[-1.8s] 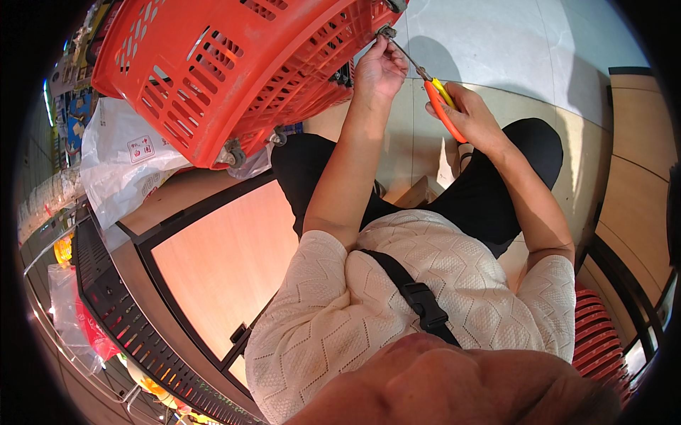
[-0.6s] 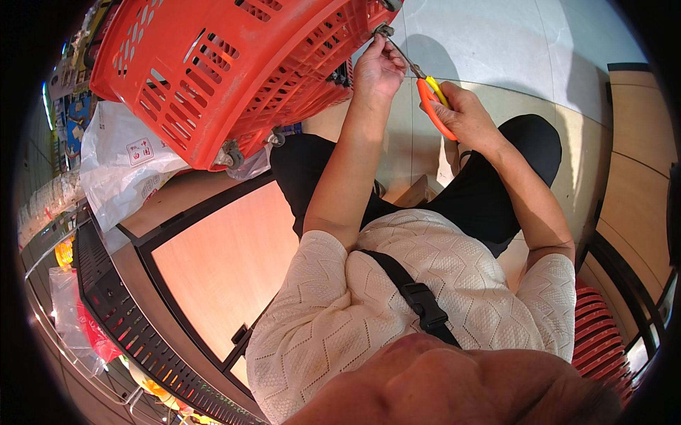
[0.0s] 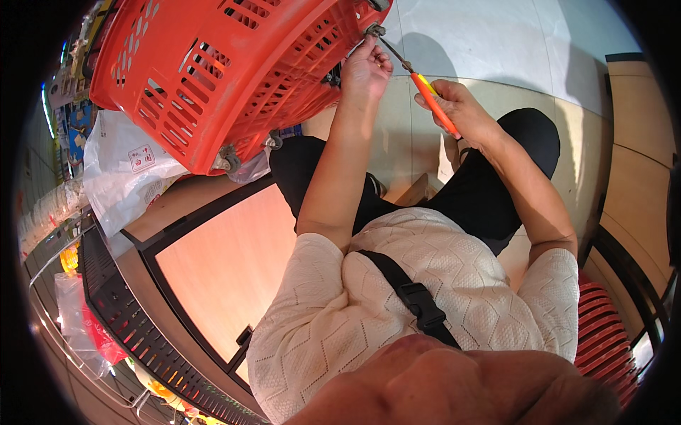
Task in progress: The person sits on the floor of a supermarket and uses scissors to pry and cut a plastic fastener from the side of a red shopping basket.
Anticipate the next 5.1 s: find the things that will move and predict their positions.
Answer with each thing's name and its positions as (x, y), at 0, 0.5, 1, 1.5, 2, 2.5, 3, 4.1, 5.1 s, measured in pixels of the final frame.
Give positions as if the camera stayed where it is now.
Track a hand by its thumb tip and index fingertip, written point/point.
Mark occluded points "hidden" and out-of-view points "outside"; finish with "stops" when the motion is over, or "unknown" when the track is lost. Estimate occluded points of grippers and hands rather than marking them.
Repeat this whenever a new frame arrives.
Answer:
scissors with orange and yellow handles: (419, 81) (420, 93) (426, 77) (438, 59) (442, 47) stops
right hand: (422, 93)/(414, 99) (418, 104)/(428, 110) (429, 104)/(448, 92) (448, 80)/(463, 59) (460, 61)/(463, 36) (458, 54)/(458, 30) (458, 57)/(459, 33) (457, 60)/(463, 27) (454, 62)/(465, 37)

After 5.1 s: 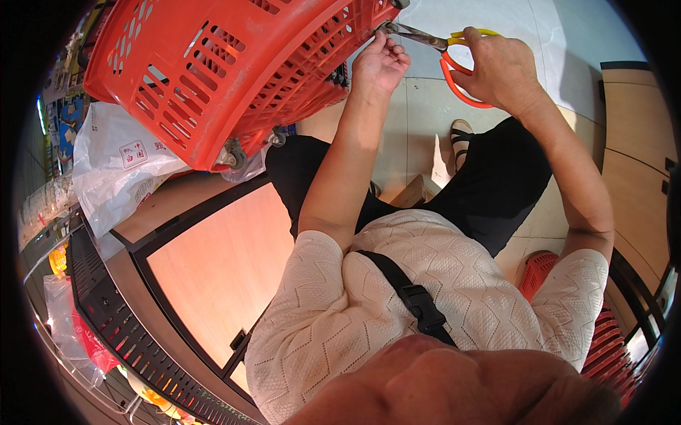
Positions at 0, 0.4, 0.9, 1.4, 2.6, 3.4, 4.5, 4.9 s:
scissors with orange and yellow handles: (447, 49) (432, 67) (431, 69) (434, 69) (419, 79) stops
right hand: (461, 65)/(472, 42) (432, 93)/(458, 74) (429, 103)/(456, 80) (436, 103)/(461, 76) (413, 105)/(436, 93) (410, 97)/(414, 97) (415, 101)/(427, 104) (417, 93)/(431, 105)

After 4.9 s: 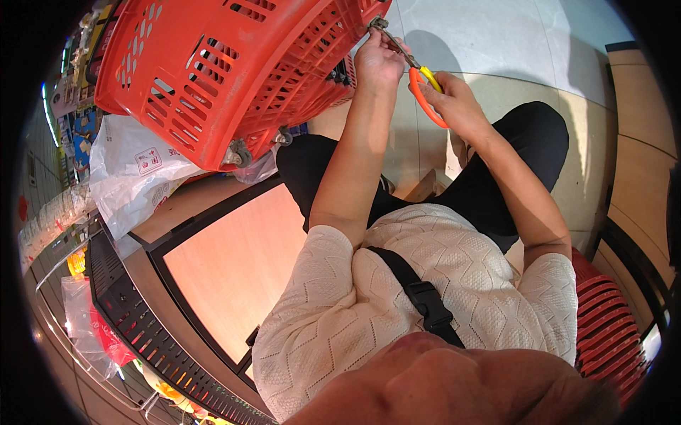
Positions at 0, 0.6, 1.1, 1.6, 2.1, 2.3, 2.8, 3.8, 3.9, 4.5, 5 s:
right hand: (416, 85)/(433, 97) (411, 92)/(437, 78) (405, 88)/(412, 89) (412, 88)/(425, 91) (410, 93)/(424, 96) (411, 92)/(429, 95) (412, 90)/(431, 93) (408, 89)/(424, 87) (406, 83)/(415, 87) (411, 85)/(417, 90) (413, 85)/(417, 92)

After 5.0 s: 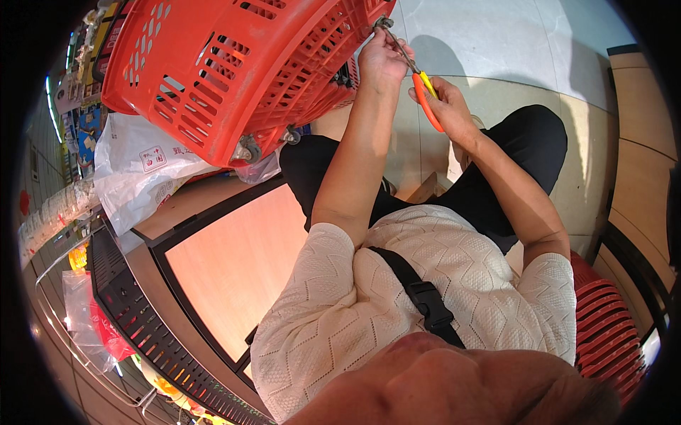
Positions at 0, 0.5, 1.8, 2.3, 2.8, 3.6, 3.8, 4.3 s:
left hand: (375, 27)/(385, 33) (376, 26)/(385, 33) (375, 32)/(382, 39) (375, 33)/(371, 23) (387, 33)/(382, 23) (377, 26)/(371, 26) (374, 31)/(373, 32) (368, 39)/(374, 45)
right hand: (414, 88)/(418, 95) (414, 88)/(414, 89) (418, 88)/(420, 94) (418, 90)/(420, 90) (420, 87)/(422, 88) (426, 95)/(439, 101) (423, 95)/(434, 100) (426, 88)/(432, 95)

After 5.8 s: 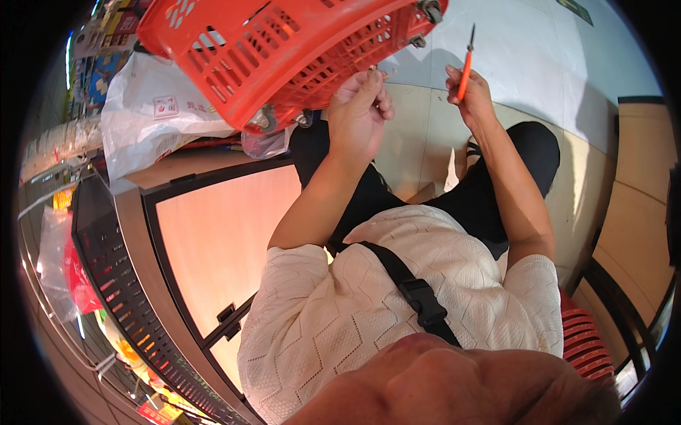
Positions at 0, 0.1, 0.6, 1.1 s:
scissors with orange and yellow handles: (467, 66) (468, 69) (465, 74) (477, 76)
small thin fastener pin: (378, 70) (358, 77) hidden hidden
left hand: (373, 73)/(381, 79) (353, 83)/(363, 91) (76, 131)/(84, 127) (92, 123)/(94, 125)
right hand: (447, 68)/(455, 75) (449, 71)/(454, 77) (449, 72)/(453, 81) (461, 75)/(467, 86)

